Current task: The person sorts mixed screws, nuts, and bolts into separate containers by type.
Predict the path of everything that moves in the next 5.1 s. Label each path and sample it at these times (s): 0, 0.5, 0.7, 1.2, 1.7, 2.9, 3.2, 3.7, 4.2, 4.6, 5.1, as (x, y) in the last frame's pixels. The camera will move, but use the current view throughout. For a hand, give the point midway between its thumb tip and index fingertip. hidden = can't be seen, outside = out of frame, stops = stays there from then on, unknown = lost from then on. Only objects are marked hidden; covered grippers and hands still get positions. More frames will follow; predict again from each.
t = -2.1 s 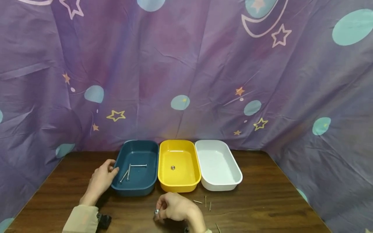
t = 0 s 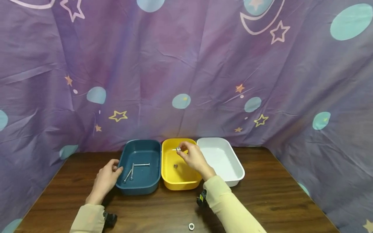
silver hex nut: (178, 150) (181, 156) (181, 157) (179, 164) stops
silver hex nut: (191, 227) (191, 227) (191, 227) (191, 227) (191, 227) (191, 226) (192, 226) (191, 225) (188, 216) (180, 202) (178, 179)
right hand: (184, 150) (186, 156) (187, 155) (185, 159) (183, 170) (197, 224) (197, 225) (197, 224) (193, 215) (186, 201) (183, 178)

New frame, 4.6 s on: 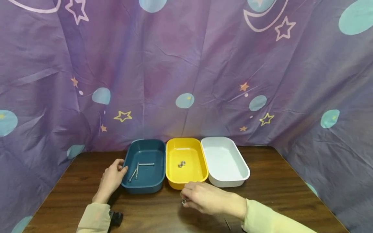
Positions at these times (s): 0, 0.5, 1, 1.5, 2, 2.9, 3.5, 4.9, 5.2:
silver hex nut: (184, 202) (181, 178) (185, 162) (186, 153) (181, 155) (172, 168) stops
right hand: (190, 201) (187, 178) (189, 160) (190, 153) (186, 153) (179, 152) (185, 154) (231, 148) (241, 150)

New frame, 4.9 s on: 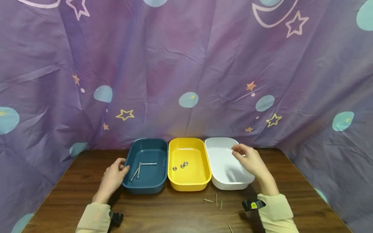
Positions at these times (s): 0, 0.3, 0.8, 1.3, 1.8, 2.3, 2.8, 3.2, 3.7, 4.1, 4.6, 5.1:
small brass screw: (208, 201) (208, 201) (208, 201) (208, 201) (208, 201) (208, 201) (208, 201) (208, 205) (207, 209) (216, 207) (226, 199) (230, 172)
left hand: (135, 162) (134, 162) (135, 161) (145, 156) (183, 171) (212, 194) (214, 199) (209, 202) (206, 205) (216, 203) (227, 198) (230, 172)
right hand: (236, 150) (246, 152) (248, 155) stops

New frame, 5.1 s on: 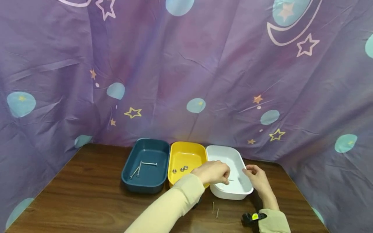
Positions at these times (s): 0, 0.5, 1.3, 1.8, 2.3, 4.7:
small brass screw: (230, 180) (237, 175) (237, 174) (249, 191) stops
left hand: (230, 180) (228, 172) (228, 169) (228, 166) (230, 181) unknown

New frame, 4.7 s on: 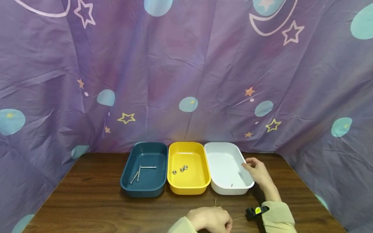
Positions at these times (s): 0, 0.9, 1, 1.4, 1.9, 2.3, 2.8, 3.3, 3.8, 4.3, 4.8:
small brass screw: hidden (232, 226) (233, 222) (232, 197) (220, 164) (220, 157) (223, 155) (219, 167) stops

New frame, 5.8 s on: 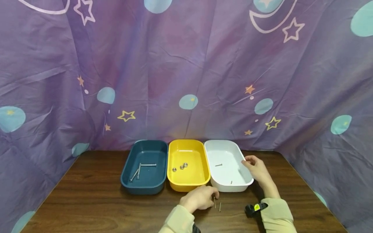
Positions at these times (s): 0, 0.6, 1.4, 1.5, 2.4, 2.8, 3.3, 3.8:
small brass screw: (214, 203) (214, 204) (216, 209) (216, 210) hidden hidden hidden hidden
left hand: (219, 199) (216, 202) (214, 208) (214, 209) (223, 207) (228, 195) (227, 175) (225, 163)

